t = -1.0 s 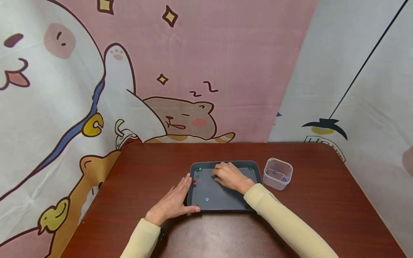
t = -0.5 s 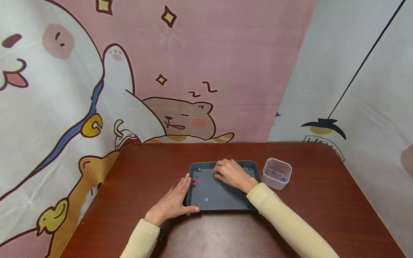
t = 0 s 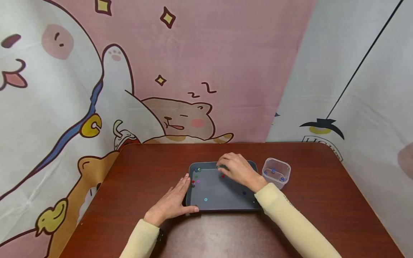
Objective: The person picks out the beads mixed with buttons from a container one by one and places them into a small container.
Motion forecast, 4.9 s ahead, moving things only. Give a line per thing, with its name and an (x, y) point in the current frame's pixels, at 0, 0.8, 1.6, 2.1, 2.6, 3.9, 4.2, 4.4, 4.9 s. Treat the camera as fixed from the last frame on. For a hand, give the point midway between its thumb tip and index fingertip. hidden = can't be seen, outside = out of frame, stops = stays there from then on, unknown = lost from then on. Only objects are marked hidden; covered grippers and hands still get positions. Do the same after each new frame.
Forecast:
green glass bead: (218, 166) (233, 161) (259, 159) (272, 162) (278, 167) hidden hidden hidden (273, 171)
right hand: (222, 169) (237, 163) (264, 162) (278, 165) (283, 170) (275, 166) (262, 166) (250, 165) (232, 163)

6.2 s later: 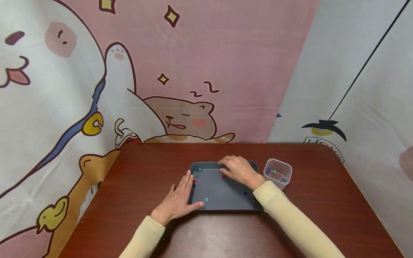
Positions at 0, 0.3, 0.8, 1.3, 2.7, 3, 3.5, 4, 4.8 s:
dark glass bead: (221, 169) (221, 169) (221, 170) (222, 171) (222, 167) (225, 163) (237, 157) (254, 156) (279, 164)
right hand: (223, 168) (223, 169) (223, 172) (224, 173) (226, 169) (229, 164) (241, 158) (259, 158) (283, 167)

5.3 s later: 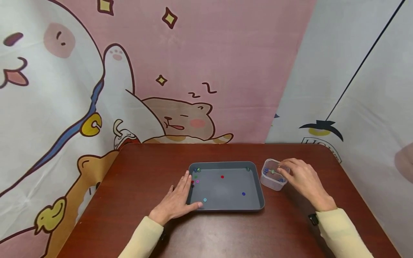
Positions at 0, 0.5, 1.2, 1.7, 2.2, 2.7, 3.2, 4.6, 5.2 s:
right hand: (284, 170) (284, 171) (283, 178) (270, 198) (268, 201) stops

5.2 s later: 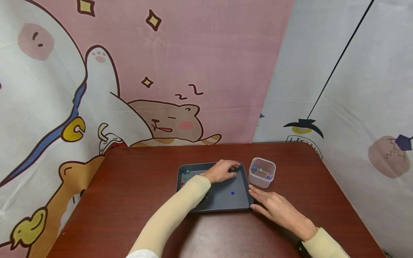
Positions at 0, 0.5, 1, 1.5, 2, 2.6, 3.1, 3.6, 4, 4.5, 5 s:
dark green glass bead: (236, 168) (236, 172) (238, 175) (240, 177) (240, 175) (251, 170) (259, 167) (260, 167) hidden hidden hidden
left hand: (243, 170) (243, 173) (244, 176) (246, 178) (246, 177) (257, 172) (265, 169) (266, 168) (263, 165) (250, 160) (220, 165)

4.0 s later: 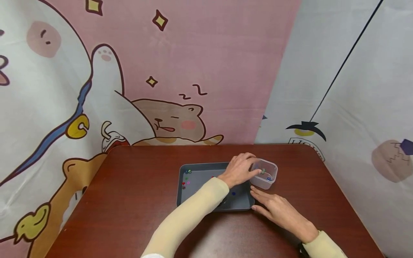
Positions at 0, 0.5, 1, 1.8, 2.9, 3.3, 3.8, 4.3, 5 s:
left hand: (265, 166) (252, 161) (223, 166) (191, 188) (189, 195) unknown
right hand: (255, 200) (256, 200) (255, 200) (256, 200) (252, 194) (233, 184) (209, 177) (197, 175) (192, 173)

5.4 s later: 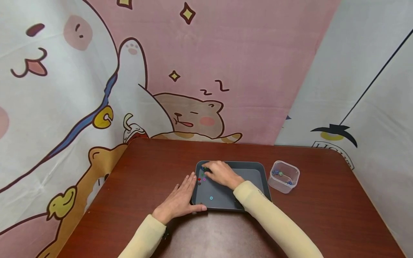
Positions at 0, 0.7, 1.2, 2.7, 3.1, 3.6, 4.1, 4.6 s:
green glass bead: (206, 169) (207, 171) (208, 172) (238, 158) (256, 160) (278, 166) (285, 171) hidden
right hand: (207, 170) (210, 172) (211, 173) (241, 160) (260, 162) (282, 168) (290, 174) (279, 169)

